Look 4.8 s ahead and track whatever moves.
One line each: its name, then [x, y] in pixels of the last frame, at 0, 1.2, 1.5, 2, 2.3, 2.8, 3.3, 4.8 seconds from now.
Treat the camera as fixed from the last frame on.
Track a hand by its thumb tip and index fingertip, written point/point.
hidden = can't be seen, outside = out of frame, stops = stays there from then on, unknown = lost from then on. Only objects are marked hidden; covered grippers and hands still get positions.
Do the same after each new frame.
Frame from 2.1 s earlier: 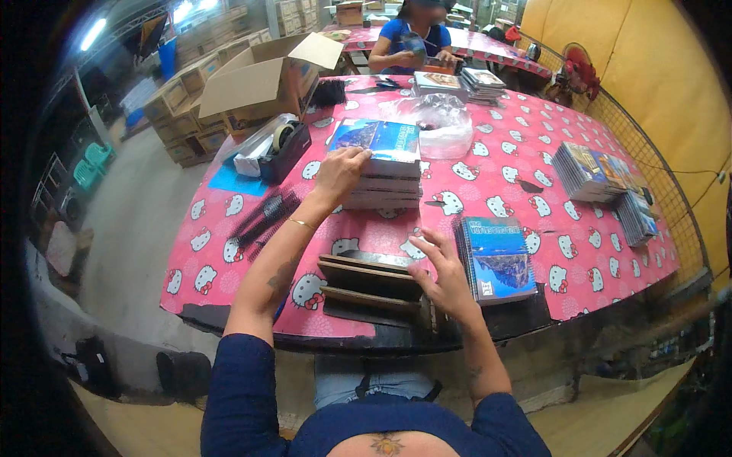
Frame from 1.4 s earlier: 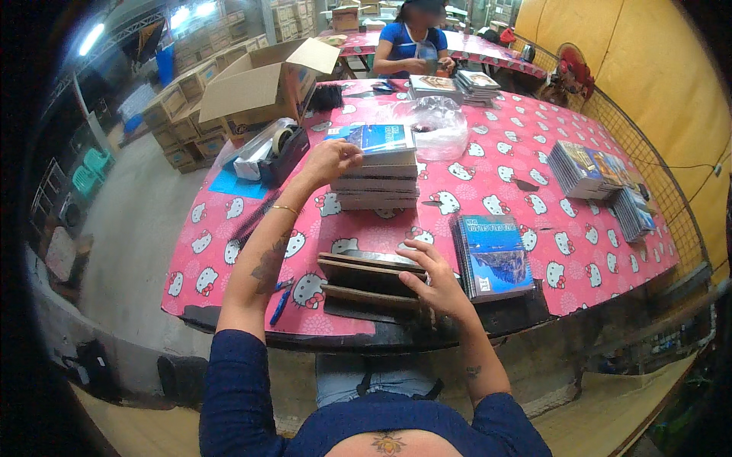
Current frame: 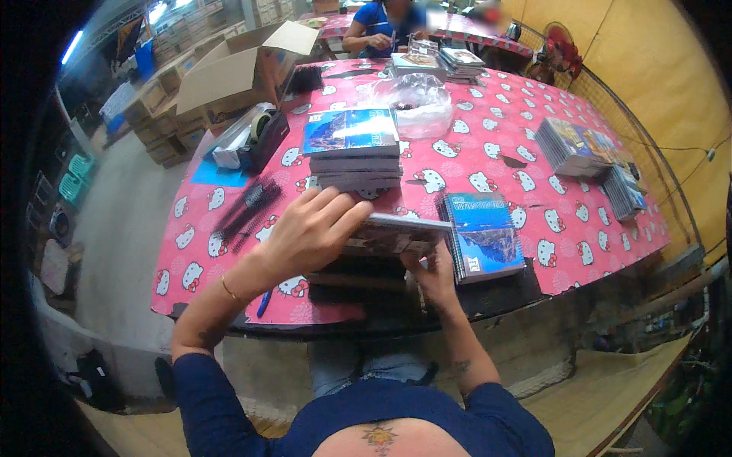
blue-covered notebook: [389, 235] [371, 244] [375, 250] [373, 252] [359, 253] [372, 258] [373, 255] [354, 256]
black spiral coil: hidden [267, 211] [275, 258] [270, 268] [268, 264] [284, 263] [305, 250] [323, 240]
left hand: [350, 228]/[365, 209] [272, 215]/[272, 202] [295, 257]/[295, 243] [301, 259]/[301, 245] [314, 256]/[310, 239] [347, 269]/[314, 231] [346, 259]/[329, 213] [384, 288]/[388, 244]
right hand: [401, 256]/[414, 227] [318, 239]/[318, 233] [319, 248]/[322, 243] [319, 252]/[319, 246] [330, 243]/[326, 233] [345, 250]/[340, 240] [366, 250]/[358, 239] [397, 264]/[390, 250]

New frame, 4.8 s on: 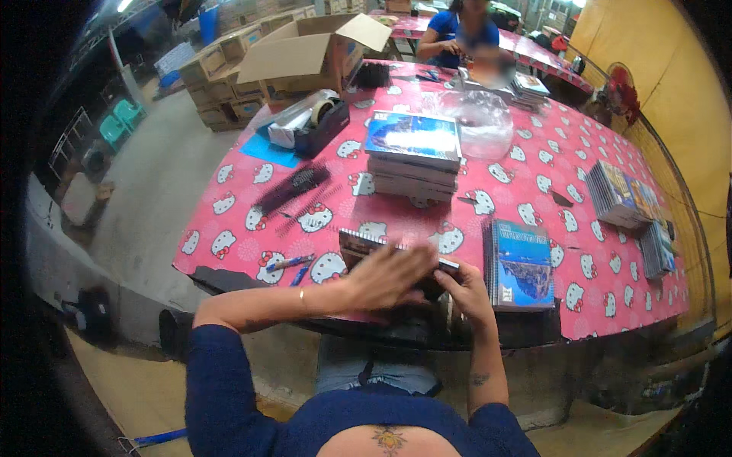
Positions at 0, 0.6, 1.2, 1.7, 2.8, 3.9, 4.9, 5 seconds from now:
blue-covered notebook: [395, 260] [395, 255] [417, 284] [416, 276] [526, 268] stops
blue-handled pliers: [295, 266] [295, 266] [294, 263] [345, 291] [307, 274] stops
black spiral coil: [368, 238] [395, 243] [416, 272] [413, 259] [493, 267] [492, 256] stops
left hand: [417, 298]/[432, 256] [440, 304]/[450, 259] [341, 263]/[336, 249] [330, 283]/[349, 282] [322, 225]/[318, 205] [498, 306]/[502, 278] [411, 152]/[412, 147] [409, 146]/[411, 143]
right hand: [435, 277]/[431, 263] [434, 274]/[429, 262] [381, 304]/[374, 286] [365, 255]/[369, 244] [554, 255]/[565, 247] [537, 274]/[556, 259] [498, 281]/[502, 274] [488, 281]/[491, 275]

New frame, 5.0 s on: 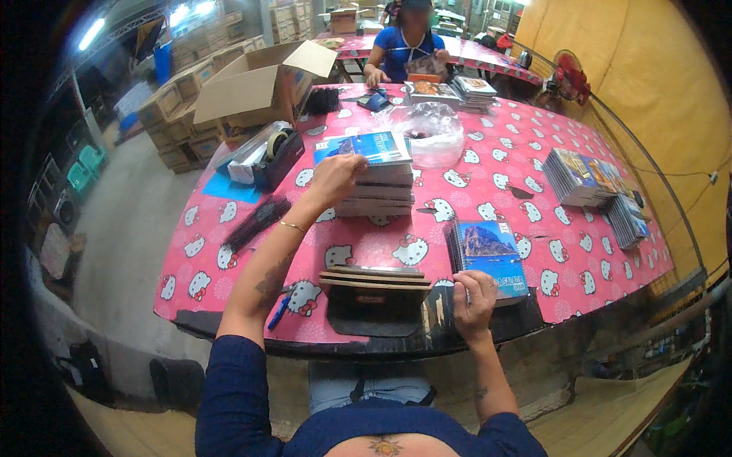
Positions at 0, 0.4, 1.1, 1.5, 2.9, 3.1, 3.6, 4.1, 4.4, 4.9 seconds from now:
blue-covered notebook: [363, 150] [366, 153] [412, 199] [430, 255] [380, 278] [381, 281] [372, 281] [370, 280] [384, 280] [384, 283]
black spiral coil: hidden hidden hidden hidden hidden hidden hidden [269, 226] [290, 253] [282, 284]
left hand: [360, 168]/[362, 164] [361, 167]/[362, 163] [391, 188]/[401, 176] [406, 247]/[421, 229] [371, 292]/[375, 264] [378, 291]/[373, 262] [330, 285]/[310, 262] [282, 229]/[276, 225] [298, 259]/[296, 244] [310, 279]/[306, 269]
right hand: [456, 284]/[459, 277] [430, 283]/[431, 276] [441, 262]/[469, 231] [433, 280]/[441, 259] [414, 281]/[417, 269] [415, 280]/[418, 266] [414, 283]/[420, 260] [406, 281]/[419, 257] [335, 274]/[332, 264] [333, 272]/[331, 265]

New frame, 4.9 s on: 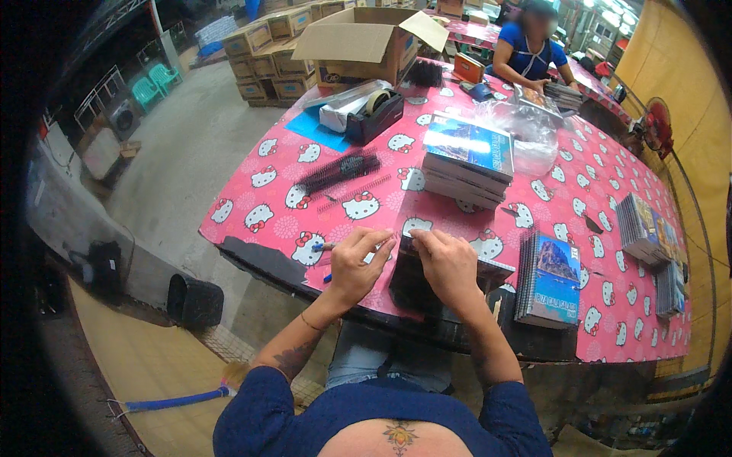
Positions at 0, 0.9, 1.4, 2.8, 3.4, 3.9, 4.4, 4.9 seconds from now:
blue-covered notebook: [460, 270] [456, 269] [456, 270] [454, 270] [444, 260] [437, 257] [454, 289] [459, 268]
blue-handled pliers: [325, 256] [325, 256] [325, 256] [325, 256] [325, 256] [325, 256] [325, 256] [330, 242]
black spiral coil: [360, 240] [368, 229] [370, 220] [406, 235] [437, 246] [439, 245] [461, 275] [463, 254]
left hand: [391, 243]/[391, 233] [409, 248]/[409, 229] [423, 279]/[414, 232] [439, 323]/[459, 288] [457, 320]/[477, 279] [479, 313]/[491, 266] [426, 263]/[441, 252] [344, 248]/[347, 239]
right hand: [417, 243]/[417, 236] [428, 247]/[431, 239] [442, 257]/[439, 242] [477, 272]/[492, 248] [474, 279]/[472, 267] [476, 273]/[469, 265] [419, 327]/[425, 306] [429, 243]/[436, 224]

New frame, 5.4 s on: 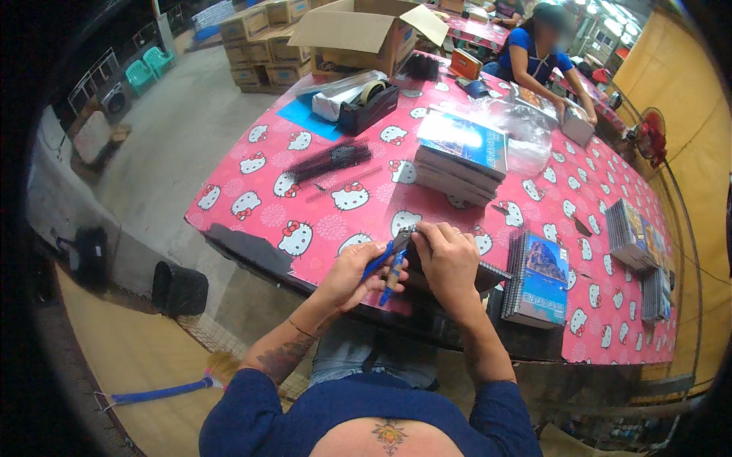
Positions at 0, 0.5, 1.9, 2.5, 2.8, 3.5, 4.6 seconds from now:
blue-covered notebook: [457, 272] [566, 249] [546, 282] stops
blue-covered notebook: [463, 139] [463, 139] [466, 140] [473, 135] [502, 116] [505, 253] [450, 264]
blue-handled pliers: [390, 260] [339, 236] [353, 243] stops
black spiral coil: [460, 255] [522, 244] hidden [524, 273] stops
left hand: [383, 246]/[399, 250] [334, 239]/[331, 225] [450, 160]/[457, 145] [457, 150]/[454, 144] [487, 121]/[492, 110] [500, 237]/[516, 224] [362, 179]/[357, 170]
right hand: [416, 237]/[422, 228] [589, 248]/[595, 241] [489, 223]/[508, 201] [463, 232]/[473, 210] [493, 220]/[529, 196] [493, 272]/[506, 255] [474, 274]/[493, 255]

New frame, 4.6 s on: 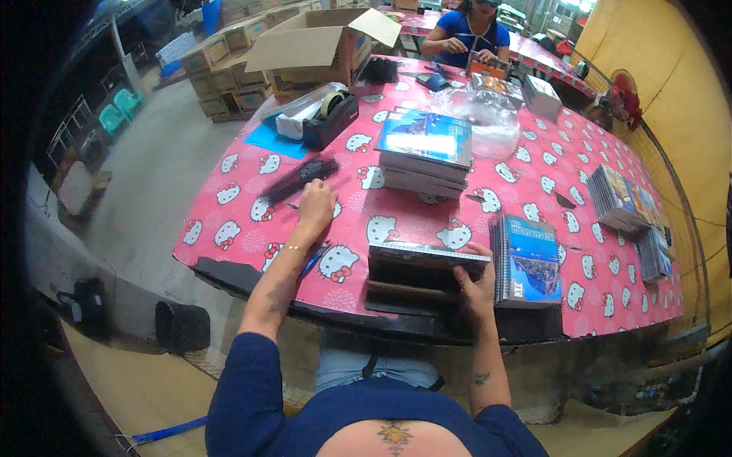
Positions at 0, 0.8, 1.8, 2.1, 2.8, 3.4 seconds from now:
black spiral coil: [325, 194] [332, 250] [341, 236] [339, 239] [321, 238] [350, 236]
left hand: [334, 192]/[328, 184] [360, 251]/[357, 244] [367, 246]/[368, 234] [373, 251]/[373, 233] [388, 265]/[377, 220] [402, 274]/[405, 227]
right hand: [455, 268]/[472, 245] [382, 247]/[384, 240] [382, 252]/[383, 243] [397, 251]/[395, 240] [425, 259]/[412, 239] [418, 257]/[420, 228]

